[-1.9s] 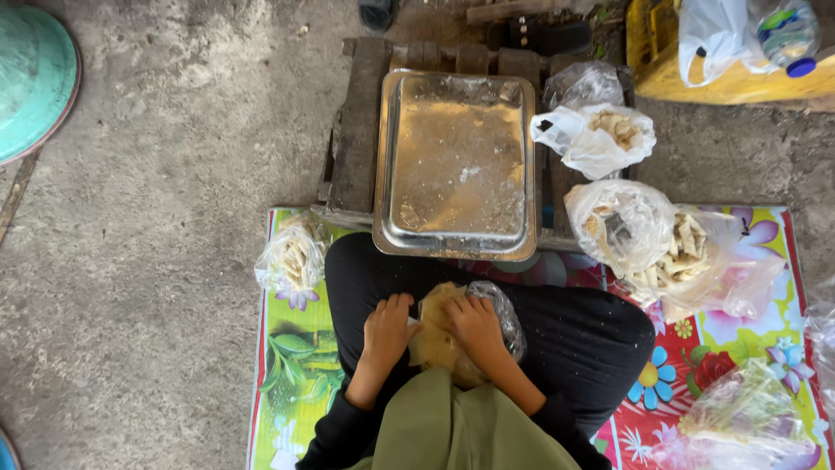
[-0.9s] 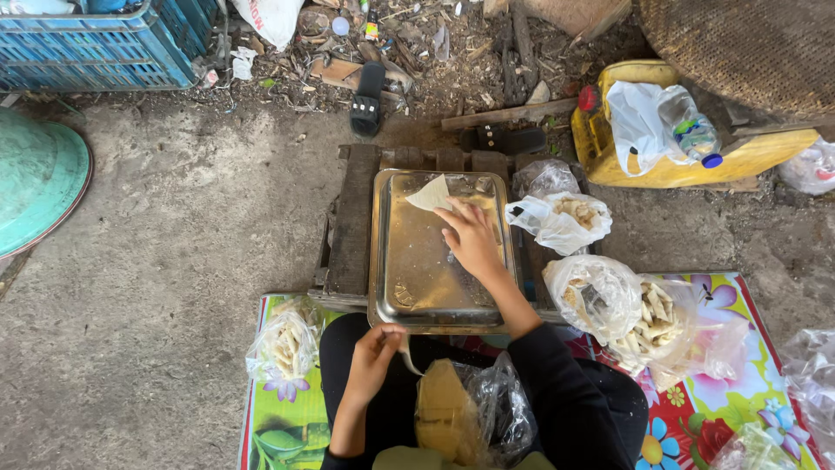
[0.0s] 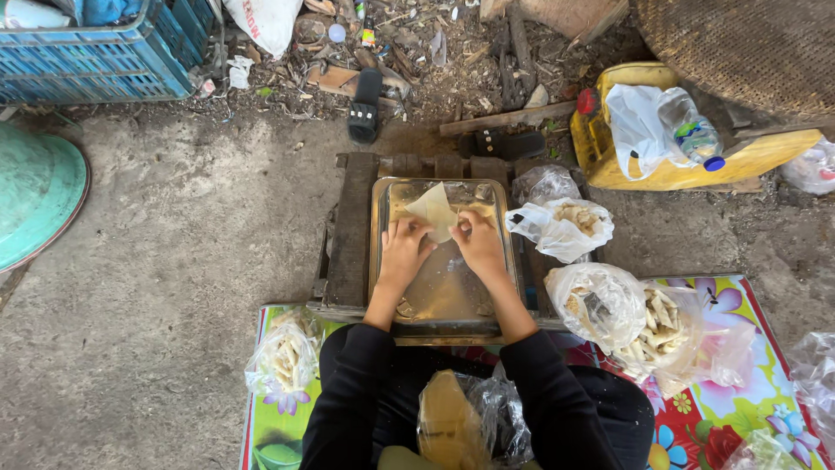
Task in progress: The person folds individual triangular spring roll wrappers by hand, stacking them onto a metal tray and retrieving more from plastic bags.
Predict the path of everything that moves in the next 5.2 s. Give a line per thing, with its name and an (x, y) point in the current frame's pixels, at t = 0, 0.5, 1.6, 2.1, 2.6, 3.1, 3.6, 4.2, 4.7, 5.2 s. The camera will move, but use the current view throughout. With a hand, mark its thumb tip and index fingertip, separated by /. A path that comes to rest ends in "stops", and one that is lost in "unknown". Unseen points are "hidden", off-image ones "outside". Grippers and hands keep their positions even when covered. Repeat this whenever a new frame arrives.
triangular spring roll wrapper: (437, 219) (435, 228) (421, 227) (447, 231) (438, 234) (437, 201) (436, 214) (443, 218) (444, 216) (454, 233)
left hand: (432, 247)/(429, 231) (410, 234)/(415, 226) (463, 210)/(462, 201) (448, 224)/(445, 209) (423, 241)/(418, 233) (426, 201)/(427, 177) (423, 209)/(414, 203) (425, 209)/(416, 210) (424, 206)/(420, 206) (434, 341)/(432, 326)
right hand: (453, 229)/(463, 217) (481, 241)/(483, 234) (554, 352)/(553, 339) (552, 345)/(551, 335) (454, 253)/(453, 243) (447, 195)/(448, 196) (446, 227)/(451, 211) (459, 227)/(459, 214) (465, 222)/(460, 211) (539, 249)/(552, 217)

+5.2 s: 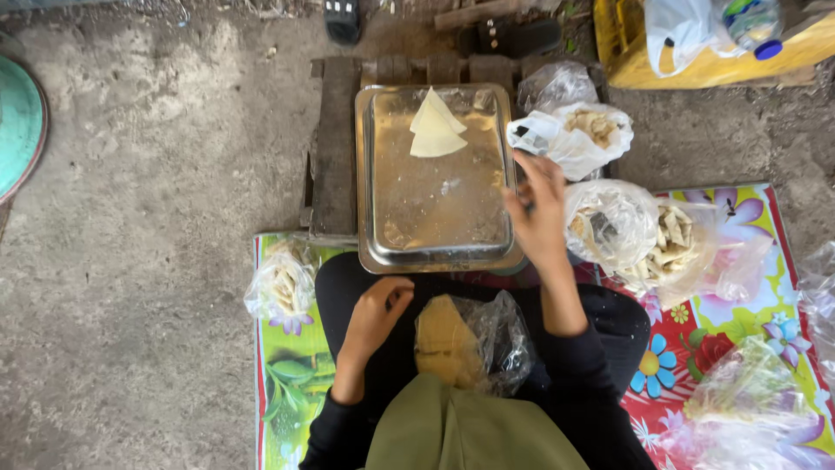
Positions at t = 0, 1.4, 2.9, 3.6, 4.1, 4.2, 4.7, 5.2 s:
clear plastic bag of wrappers: (472, 342) (456, 368) (449, 369) (451, 373) (462, 371) (465, 373) (446, 390) (446, 390)
stack of triangular wrappers: hidden hidden hidden hidden (483, 370) (518, 373) (500, 325) (426, 293)
left hand: (408, 296)/(406, 281) (401, 326)/(405, 327) (403, 327)/(408, 329) (408, 329)/(416, 329) (377, 320)/(383, 318) (379, 322)/(383, 315) (432, 326)/(484, 322) (413, 294)/(426, 286)
right hand: (507, 191)/(517, 156) (470, 376)/(458, 346) (441, 375)/(441, 357) (440, 356)/(446, 345) (504, 370)/(503, 357) (538, 368)/(536, 357) (531, 344)/(528, 341) (462, 300)/(458, 281)

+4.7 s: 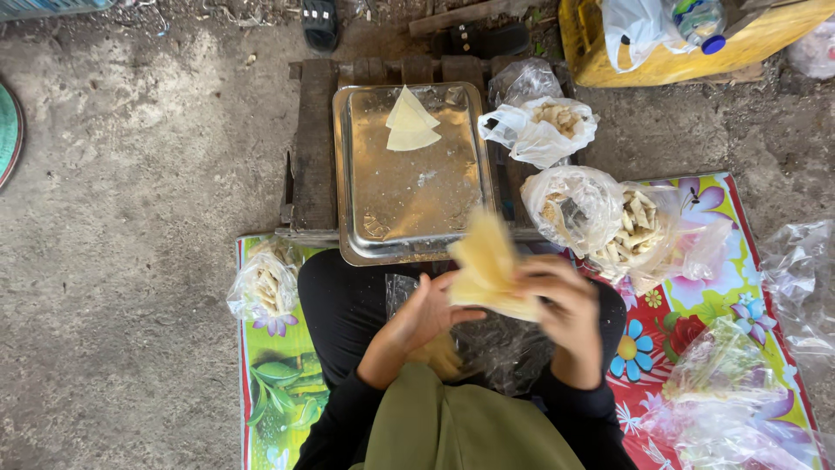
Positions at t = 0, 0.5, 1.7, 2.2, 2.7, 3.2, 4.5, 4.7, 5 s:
stack of triangular wrappers: (491, 272) (418, 247) (358, 225) (374, 230) (377, 237) (373, 245) (377, 250) (379, 250) (381, 240)
left hand: (423, 275)/(475, 273) (405, 249)/(419, 242) (344, 228)/(349, 218) (354, 228)/(376, 217) (364, 234)/(376, 230) (389, 250)/(380, 232) (385, 252)/(383, 235) (382, 249)/(385, 242) (368, 238)/(379, 235)
right hand: (520, 290)/(518, 285) (453, 250)/(450, 231) (428, 178)/(428, 161) (392, 205)/(387, 189) (386, 258)/(385, 243) (400, 241)/(393, 242) (400, 244)/(397, 249) (399, 244)/(397, 254) (423, 226)/(415, 233)

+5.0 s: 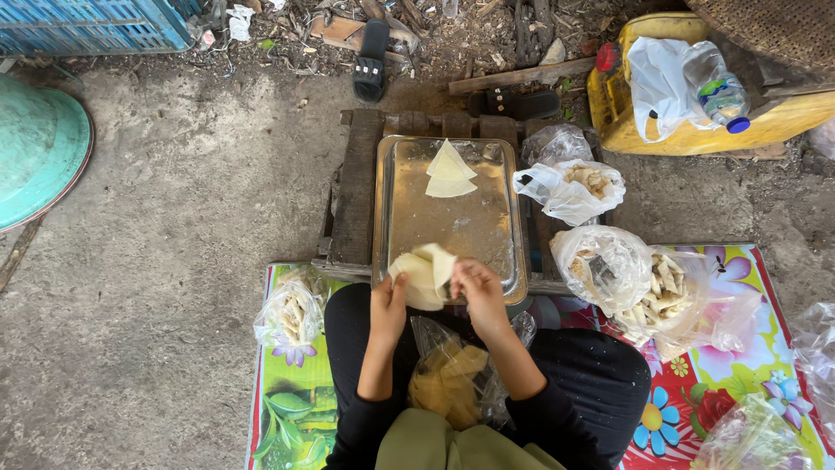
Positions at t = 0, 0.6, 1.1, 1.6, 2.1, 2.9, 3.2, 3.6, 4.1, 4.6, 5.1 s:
triangular spring roll wrapper: (440, 265) (513, 250) (462, 270) (454, 293) (450, 293) (461, 274) (497, 259) (451, 189) (450, 194) (451, 201) (453, 201)
triangular spring roll wrapper: hidden hidden hidden hidden hidden (423, 280) (382, 271) (387, 279) (415, 282) (418, 287) (420, 290)
left hand: (403, 275)/(413, 273) (408, 264)/(395, 249) (454, 291)/(443, 275) (443, 289)/(441, 280) (444, 293)/(441, 283) (407, 273)/(419, 272) (356, 271)/(362, 274) (364, 275)/(373, 270) (396, 269)/(400, 276) (399, 272)/(405, 272) (402, 273)/(407, 276)
right hand: (458, 269)/(450, 275) (510, 257)/(502, 258) (457, 281)/(454, 280) (454, 284)/(451, 282) (451, 286)/(449, 285) (479, 272)/(474, 276) (524, 253)/(516, 248) (438, 212)/(439, 210) (442, 224)/(441, 208) (470, 205)/(477, 195) (480, 208)/(483, 207)

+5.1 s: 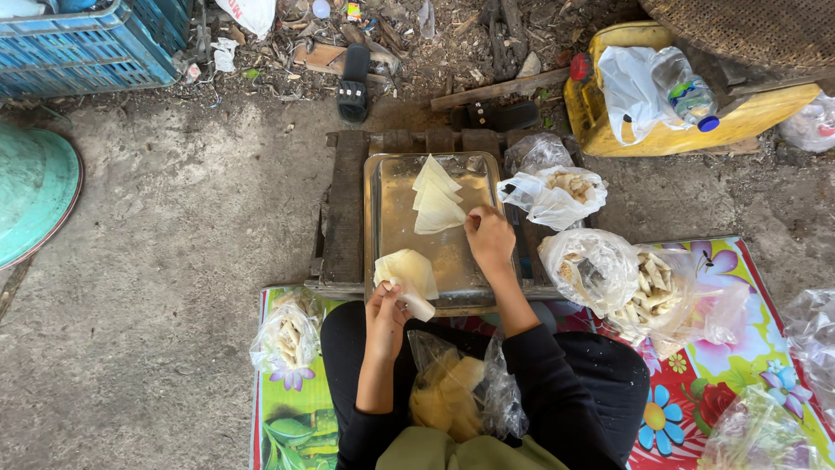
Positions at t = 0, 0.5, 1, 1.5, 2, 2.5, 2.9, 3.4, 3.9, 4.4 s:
triangular spring roll wrapper: (438, 214) (455, 211) stops
triangular spring roll wrapper: (414, 303) (419, 291) (447, 202) (447, 231) (449, 238) (461, 238) (459, 240) (453, 233) (452, 227) (446, 229)
left hand: (394, 287)/(400, 290) (396, 281)/(399, 280) (427, 192)/(430, 196) (428, 241)/(419, 250) (436, 247)/(418, 259) (443, 211)/(438, 208) (446, 215)/(446, 207) (437, 204)/(435, 205) (435, 197)/(436, 188) (399, 281)/(393, 259)
right hand: (468, 218)/(472, 218) (456, 252)/(461, 250) (462, 193)/(470, 167) (465, 239)/(465, 215) (464, 243)/(460, 222) (481, 250)/(487, 230) (473, 246)/(480, 234) (474, 239)/(479, 236) (470, 232)/(478, 228) (484, 256)/(486, 247)

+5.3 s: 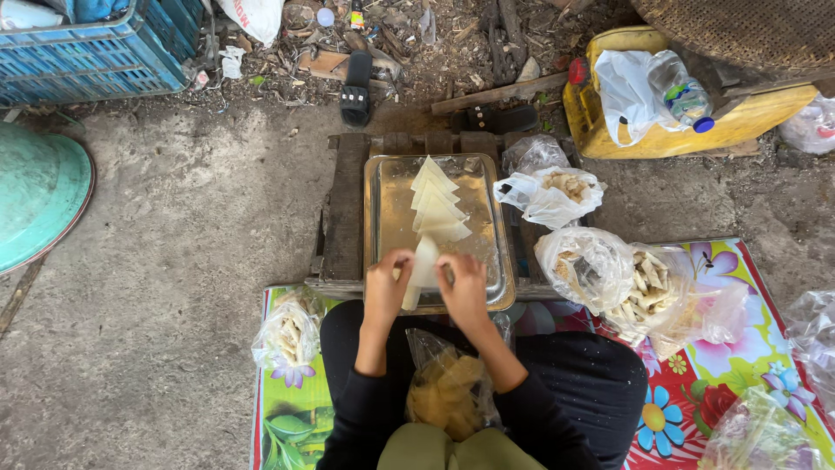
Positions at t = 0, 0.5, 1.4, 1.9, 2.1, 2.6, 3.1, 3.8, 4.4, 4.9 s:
triangular spring roll wrapper: (424, 264) (446, 240) stops
triangular spring roll wrapper: hidden hidden hidden hidden (410, 269) (403, 269) (445, 257) (451, 263) stops
left hand: (411, 260)/(411, 253) (438, 241)/(432, 236) (393, 273)/(388, 263) (389, 266)/(385, 262) (390, 264)/(386, 261) (377, 259)/(364, 239) (426, 257)/(418, 236) (430, 270)/(428, 260) (396, 280)/(389, 262) (386, 268)/(386, 256)
right hand: (436, 269)/(438, 264) (456, 239)/(458, 232) (443, 301)/(442, 294) (413, 305)/(419, 301) (422, 293)/(427, 289) (426, 289)/(429, 283) (470, 262)/(476, 259) (478, 271)/(486, 269) (449, 301)/(453, 295) (417, 296)/(424, 292)

